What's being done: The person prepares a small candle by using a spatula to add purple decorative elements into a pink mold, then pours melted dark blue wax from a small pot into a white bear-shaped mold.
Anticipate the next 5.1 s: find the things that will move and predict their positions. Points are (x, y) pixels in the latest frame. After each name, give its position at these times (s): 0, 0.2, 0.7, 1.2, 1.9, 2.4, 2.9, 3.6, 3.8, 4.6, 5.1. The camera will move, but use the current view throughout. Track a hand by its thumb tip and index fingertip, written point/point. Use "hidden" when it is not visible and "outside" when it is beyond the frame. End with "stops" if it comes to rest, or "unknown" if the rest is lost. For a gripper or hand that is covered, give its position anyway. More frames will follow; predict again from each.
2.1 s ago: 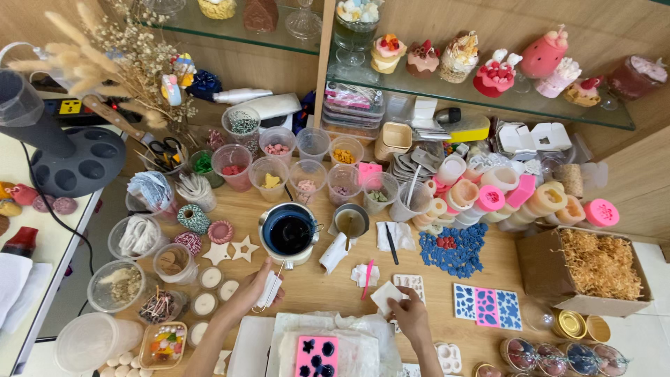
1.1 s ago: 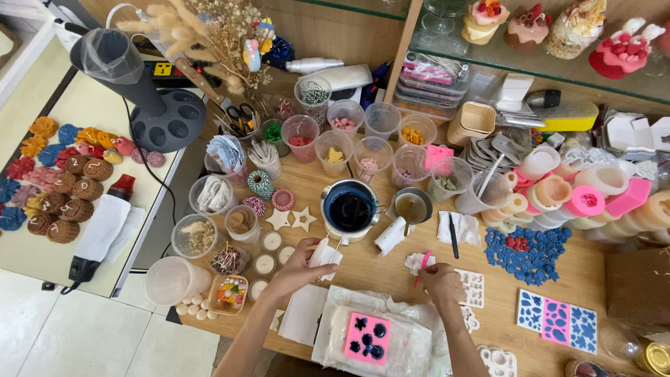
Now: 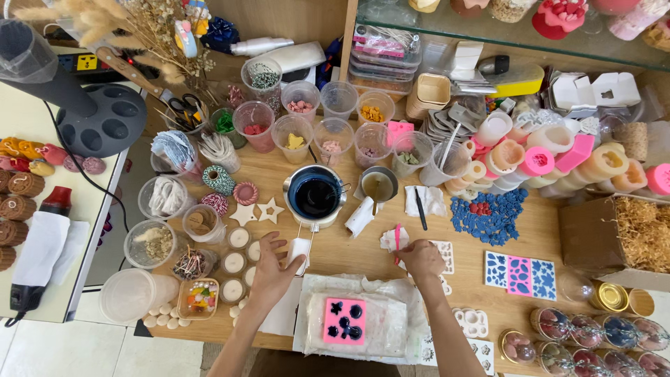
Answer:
pink plastic spatula: (397, 243) (397, 242) (419, 263) (381, 326) (358, 324) (361, 320) (361, 323) (358, 333) (356, 336) (359, 345) (371, 356)
left hand: (302, 257)/(276, 233) (304, 257)/(278, 234) (283, 273)/(255, 251) (318, 367)/(306, 337) (323, 354)/(320, 316) (324, 353)/(320, 316) (324, 353)/(319, 315) (323, 351)/(318, 313) (324, 353)/(316, 314) (324, 353)/(316, 314) (332, 357)/(318, 311)
right hand: (396, 255)/(407, 254) (397, 255)/(402, 256) (436, 278)/(434, 269) (399, 327)/(397, 322) (373, 317)/(375, 312) (374, 316)/(375, 311) (372, 317)/(372, 313) (371, 327)/(371, 319) (368, 329)/(367, 321) (377, 338)/(376, 330) (388, 352)/(388, 345)

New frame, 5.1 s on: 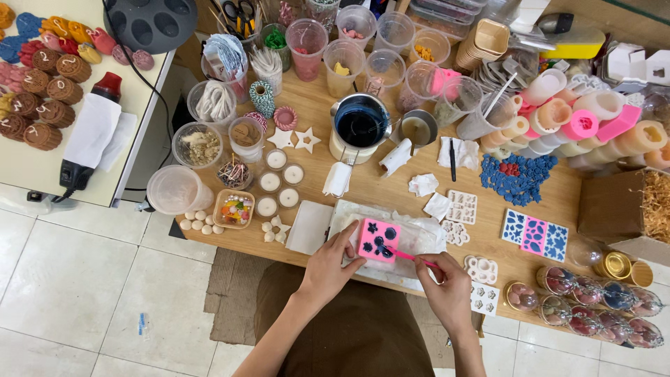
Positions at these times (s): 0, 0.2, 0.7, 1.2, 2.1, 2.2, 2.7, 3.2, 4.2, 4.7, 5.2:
pink plastic spatula: (409, 258) (408, 259) (416, 248) (418, 246) (404, 226) (402, 227) (402, 229) (402, 227) (407, 250) (404, 257) (398, 263)
left hand: (363, 262)/(356, 221) (365, 263)/(355, 215) (361, 262)/(363, 217) (363, 259)/(368, 215) (356, 254)/(351, 212) (355, 254)/(349, 212) (355, 251)/(342, 227) (354, 253)/(347, 250) (359, 230)/(356, 226) (362, 223)/(361, 218) (364, 223)/(363, 220)
right hand: (419, 263)/(418, 259) (417, 266)/(417, 263) (427, 253)/(428, 246) (430, 252)/(429, 244) (410, 229)/(405, 226) (409, 231)/(405, 230) (408, 233)/(404, 230) (409, 231)/(405, 229) (413, 254)/(409, 252) (409, 261)/(404, 258) (404, 267)/(398, 263)

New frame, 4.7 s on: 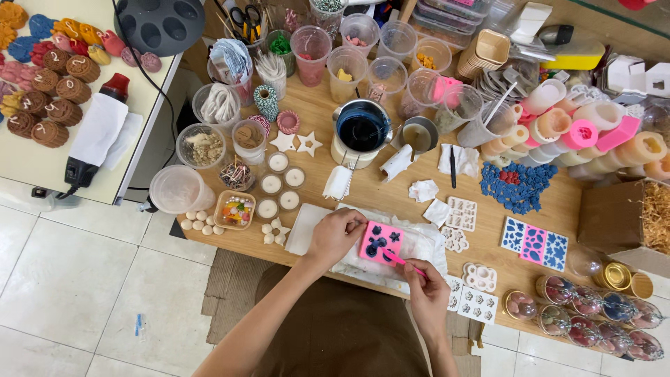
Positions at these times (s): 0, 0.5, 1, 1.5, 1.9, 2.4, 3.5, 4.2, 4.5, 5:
pink plastic spatula: (404, 263) (398, 268) (400, 241) (396, 239) (395, 238) (394, 238) (407, 265) stops
left hand: (364, 227)/(362, 223) (365, 227)/(364, 224) (356, 243)/(360, 235) (354, 248)/(360, 238) (355, 248)/(361, 237) (354, 248)/(361, 236) (352, 252)/(357, 240) (354, 263)/(359, 249) stops
right hand: (409, 267)/(404, 263) (404, 272)/(398, 268) (405, 246)/(406, 237) (401, 242)/(400, 233) (400, 241)/(399, 231) (399, 242)/(396, 230) (415, 267)/(412, 269) (407, 265)/(408, 267) stops

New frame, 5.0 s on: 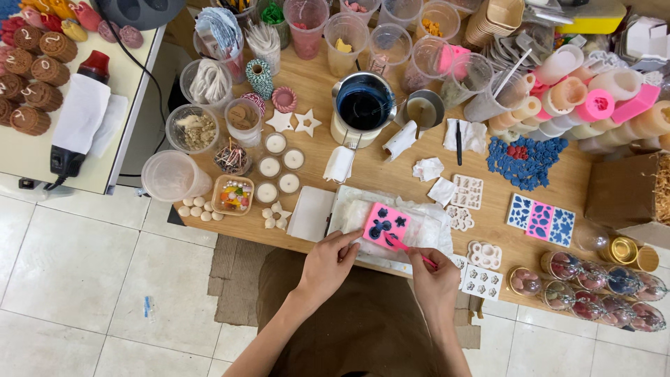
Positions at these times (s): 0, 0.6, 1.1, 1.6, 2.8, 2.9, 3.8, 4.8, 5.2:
pink plastic spatula: (409, 250) (407, 247) (408, 244) (409, 242) (409, 242) (409, 241) (406, 220) stops
right hand: (414, 248)/(412, 252) (409, 245)/(407, 250) (408, 242)/(408, 242) (410, 242)/(408, 243) (411, 243)/(410, 241) (411, 242)/(410, 241) (415, 228)/(413, 218) (412, 228)/(412, 220) (419, 229)/(420, 220)

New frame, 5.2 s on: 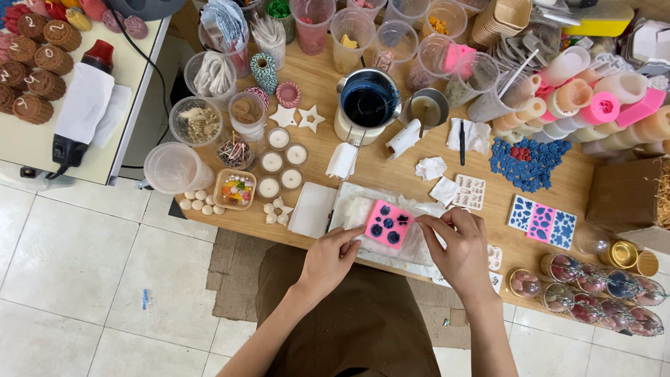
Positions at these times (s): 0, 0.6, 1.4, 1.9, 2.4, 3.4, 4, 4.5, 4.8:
pink square silicone mold: (388, 225) (388, 224) (388, 224) (390, 220) (390, 220) (382, 217) (381, 216) (457, 195) (522, 214)
pink plastic spatula: (414, 220) (415, 221) (414, 222) (465, 212) (431, 225) hidden hidden (424, 225) (424, 225)
left hand: (357, 245)/(363, 230) (358, 245)/(364, 229) (358, 245)/(364, 230) (365, 250)/(365, 237) (365, 252)/(365, 238) (352, 246)/(350, 223) (347, 243)/(346, 221) (342, 238)/(344, 216) (337, 233)/(338, 215)
right hand: (422, 228)/(424, 218) (424, 228)/(425, 220) (418, 227)/(419, 221) (475, 231)/(466, 234) (441, 246)/(439, 241) (390, 245)/(371, 212) (387, 243)/(374, 211) (457, 221)/(455, 186) (510, 228)/(527, 194)

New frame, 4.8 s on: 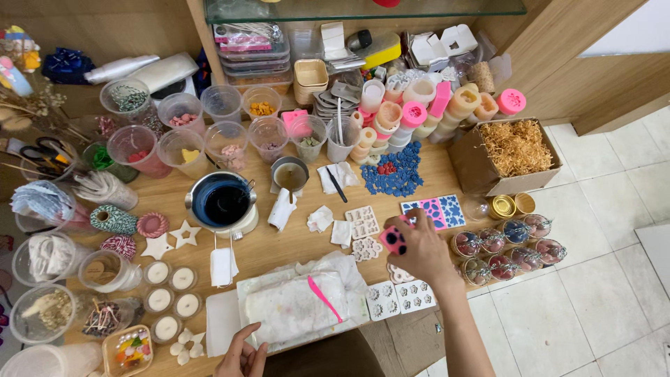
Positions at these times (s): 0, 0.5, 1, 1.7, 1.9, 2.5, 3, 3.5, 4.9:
pink square silicone mold: (396, 240) (434, 245) (426, 245) (428, 247) stops
white bear-shaped mold: (399, 272) (399, 272) (399, 272) (399, 272) (399, 272) (399, 272) (401, 266) (398, 266) (283, 318)
left hand: (262, 345)/(255, 326) (261, 341)/(254, 321) (265, 341)/(261, 320) (274, 341)/(267, 317) (278, 333)/(271, 305) (280, 346)/(269, 321) (271, 351)/(259, 329) (271, 349)/(260, 327) (273, 352)/(252, 324)
right hand: (392, 259)/(387, 224) (427, 260)/(431, 231) (418, 256)/(428, 227) (422, 258)/(440, 224) (446, 243)/(460, 220) (393, 284)/(408, 259) (389, 275)/(414, 248) (389, 276)/(417, 245) (307, 297)/(304, 291)

